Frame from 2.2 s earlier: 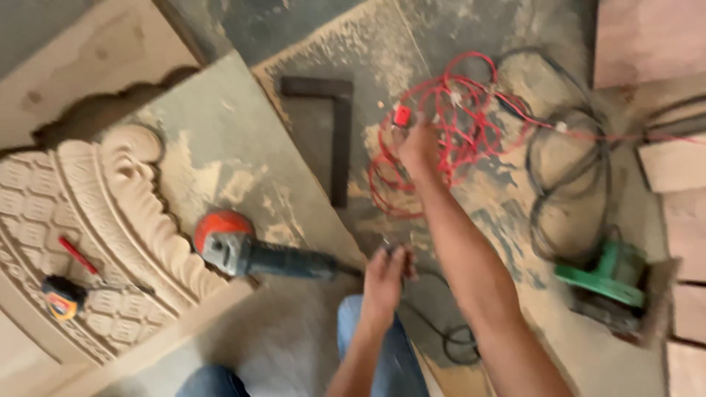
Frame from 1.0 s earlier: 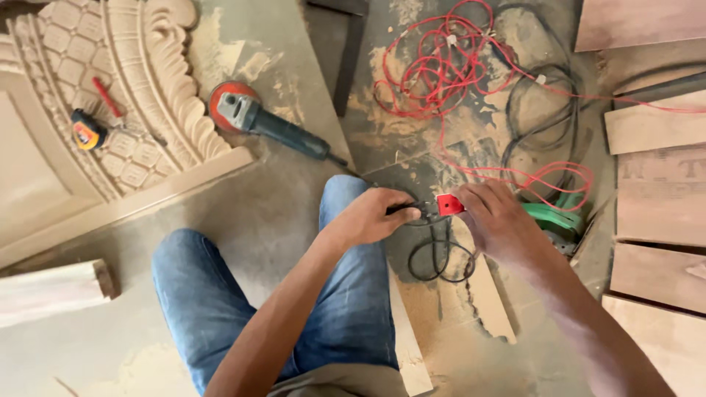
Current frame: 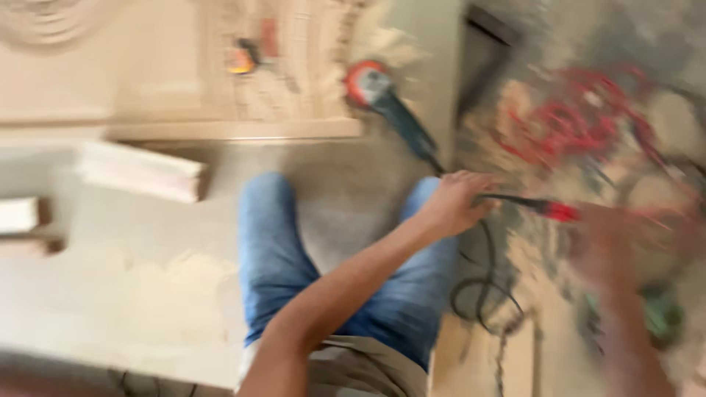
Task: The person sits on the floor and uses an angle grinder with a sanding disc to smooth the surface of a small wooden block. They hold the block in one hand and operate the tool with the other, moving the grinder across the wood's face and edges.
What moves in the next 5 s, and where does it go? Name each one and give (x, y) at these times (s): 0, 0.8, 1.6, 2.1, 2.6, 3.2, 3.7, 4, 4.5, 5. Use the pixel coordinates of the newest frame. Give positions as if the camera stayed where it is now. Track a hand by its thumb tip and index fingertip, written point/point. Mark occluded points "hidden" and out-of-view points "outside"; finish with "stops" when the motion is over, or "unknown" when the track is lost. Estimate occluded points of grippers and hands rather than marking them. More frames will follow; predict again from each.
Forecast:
angle grinder with orange sanding disc: (387, 106) (383, 63) (371, 68) (375, 68) (375, 68) (375, 68) (375, 68) (375, 68) (375, 68) (408, 43)
pale wooden block with pinkish grain: (143, 171) (120, 141) (122, 139) (198, 169) (205, 189) (181, 173) (237, 204) (255, 214) (280, 190) (275, 156)
red extension cord socket: (563, 212) hidden hidden (677, 156) stops
black power plug with cord: (534, 204) hidden hidden (662, 147) stops
left hand: (495, 204)/(497, 179) (181, 148)/(163, 163) (89, 126)/(73, 145) (182, 133)/(209, 105) (182, 138)/(216, 111) (194, 162)/(166, 155) (275, 199)/(214, 187) (270, 222)/(242, 212) (292, 214)/(278, 183) (281, 167)/(271, 150)
right hand: (566, 227)/(573, 219) (383, 96)/(411, 70) (374, 101)/(397, 62) (207, 223)/(213, 176) (211, 268)/(222, 212) (354, 162)/(350, 152) (241, 220)/(248, 172) (266, 227)/(254, 186) (345, 190)/(341, 150) (406, 73)/(424, 43)

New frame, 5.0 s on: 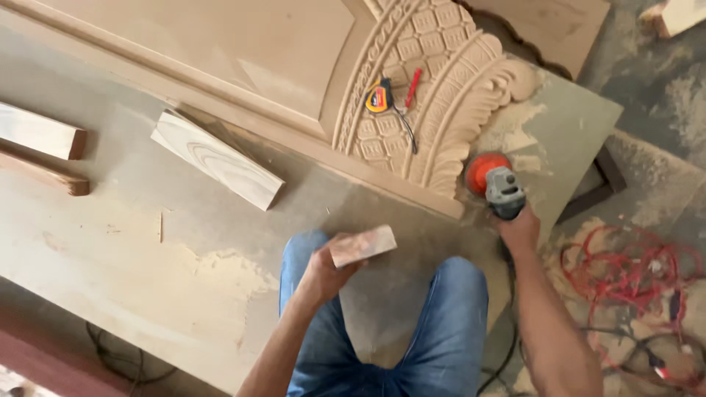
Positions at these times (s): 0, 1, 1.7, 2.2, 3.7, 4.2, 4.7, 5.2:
angle grinder with orange sanding disc: (503, 193) (485, 322) (461, 304) (397, 314) (394, 299) (350, 308) (344, 307) (389, 302)
pale wooden block with pinkish grain: (362, 248) (335, 231) (338, 233) (340, 230) (331, 235) (325, 235) (321, 235) (332, 237)
left hand: (364, 262)/(361, 241) (331, 249)/(324, 226) (331, 253)/(324, 223) (335, 249)/(330, 227) (328, 254)/(323, 226) (332, 253)/(330, 228) (330, 253)/(329, 234) (327, 257)/(323, 230)
right hand: (488, 213)/(514, 197) (522, 339)/(480, 301) (466, 308)/(446, 285) (390, 341)/(425, 319) (387, 330)/(421, 306) (356, 346)/(385, 317) (352, 346)/(377, 317) (384, 336)/(415, 312)

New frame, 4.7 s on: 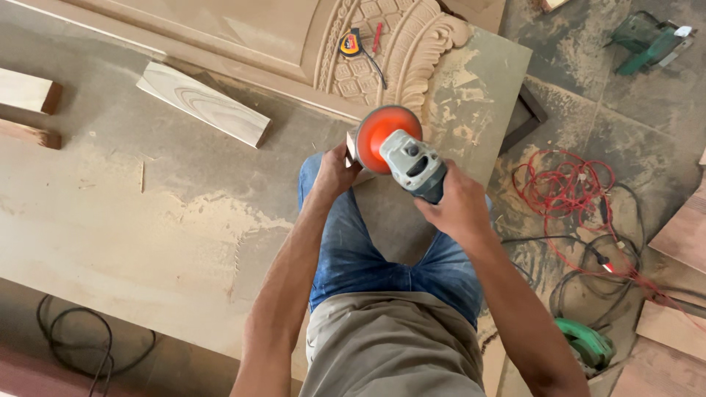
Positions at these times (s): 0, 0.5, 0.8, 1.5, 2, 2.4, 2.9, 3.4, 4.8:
angle grinder with orange sanding disc: (410, 161) (445, 150) (441, 150) (430, 153) (448, 148) (460, 145) (415, 158) (446, 148) (470, 145)
pale wooden block with pinkish grain: (354, 148) (368, 143) (367, 145) (361, 148) (368, 143) (370, 141) (354, 148) (368, 147) (371, 143)
right hand: (416, 198)/(437, 164) (440, 184)/(464, 155) (438, 186)/(460, 156) (433, 190)/(456, 158) (447, 185)/(472, 154) (453, 179)/(477, 147) (424, 195)/(445, 164) (445, 183)/(469, 149) (456, 179)/(480, 152)

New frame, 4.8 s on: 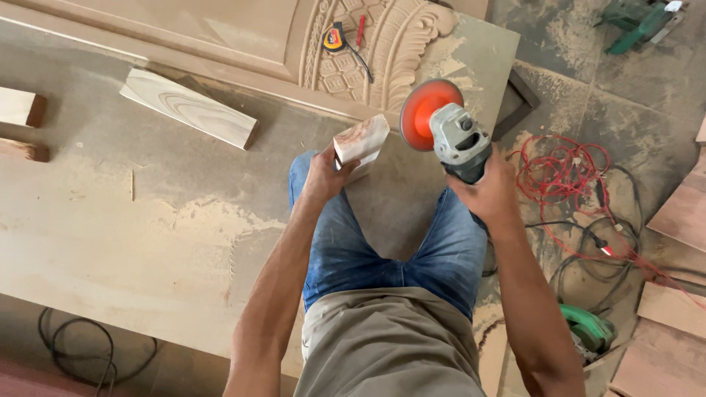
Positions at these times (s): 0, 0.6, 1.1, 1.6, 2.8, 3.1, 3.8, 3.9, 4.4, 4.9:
angle grinder with orange sanding disc: (458, 140) (448, 146) (396, 162) (445, 144) (503, 131) (498, 130) (418, 152) (405, 158) (381, 165) (402, 158)
pale wooden block with pinkish grain: (361, 143) (360, 144) (340, 152) (361, 145) (350, 139) (352, 133) (349, 141) (343, 145) stops
left hand: (357, 164)/(349, 141) (358, 163)/(351, 141) (353, 166)/(351, 145) (357, 166)/(350, 143) (346, 153)/(332, 125) (353, 145)/(342, 125) (353, 160)/(345, 142) stops
right hand: (445, 175)/(467, 147) (442, 179)/(465, 150) (408, 197)/(425, 163) (443, 179)/(465, 150) (478, 161)/(500, 142) (474, 162)/(495, 140) (416, 185)/(438, 157) (406, 190)/(426, 163) (388, 198)/(407, 173) (404, 193)/(425, 162)

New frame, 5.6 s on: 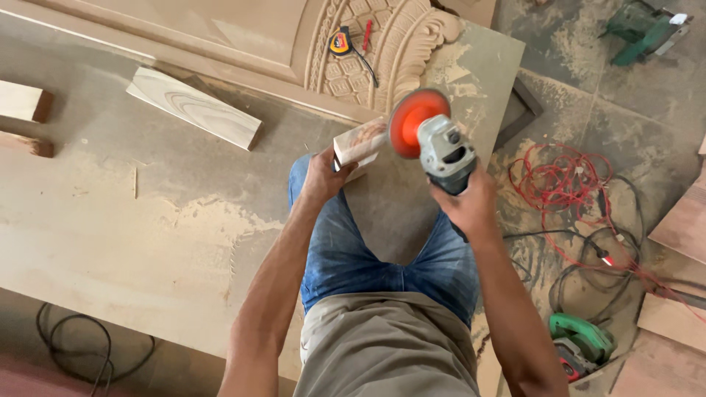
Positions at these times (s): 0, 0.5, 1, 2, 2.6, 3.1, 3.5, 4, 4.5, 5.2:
angle grinder with orange sanding disc: (443, 150) (392, 170) (401, 165) (411, 165) (414, 160) (464, 141) (449, 146) (401, 163) (433, 153) (406, 160)
pale wooden block with pinkish grain: (360, 143) (338, 149) (342, 147) (348, 146) (349, 148) (364, 143) (363, 143) (344, 149) (358, 146) (346, 148)
right hand: (430, 181)/(454, 155) (398, 206)/(419, 179) (404, 202)/(425, 171) (413, 198)/(434, 169) (413, 195)/(435, 166) (448, 175)/(473, 151) (432, 182)/(461, 152) (406, 197)/(425, 165) (428, 186)/(450, 156) (411, 195)/(430, 165)

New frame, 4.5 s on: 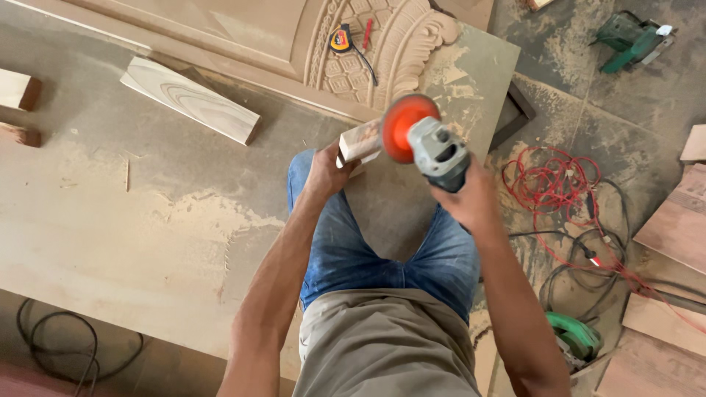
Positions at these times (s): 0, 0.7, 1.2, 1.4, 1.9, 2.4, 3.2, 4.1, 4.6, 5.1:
angle grinder with orange sanding disc: (436, 151) (410, 157) (425, 152) (461, 138) (500, 130) (490, 132) (430, 163) (423, 164) (436, 154) (419, 163)
pale wooden block with pinkish grain: (361, 143) (348, 145) (357, 144) (365, 141) (369, 136) (352, 136) (354, 139) (351, 138) (355, 136) (348, 135)
left hand: (358, 162)/(354, 138) (358, 161)/(355, 140) (358, 161)/(354, 138) (359, 160)/(354, 139) (372, 143)/(353, 105) (356, 116)/(337, 108) (322, 109)/(342, 107) stops
right hand: (431, 184)/(452, 154) (413, 192)/(434, 162) (427, 187)/(449, 155) (450, 172)/(471, 145) (472, 159)/(493, 142) (467, 161)/(486, 144) (427, 190)/(444, 168) (422, 193)/(438, 167) (428, 184)/(447, 159) (421, 191)/(436, 163)

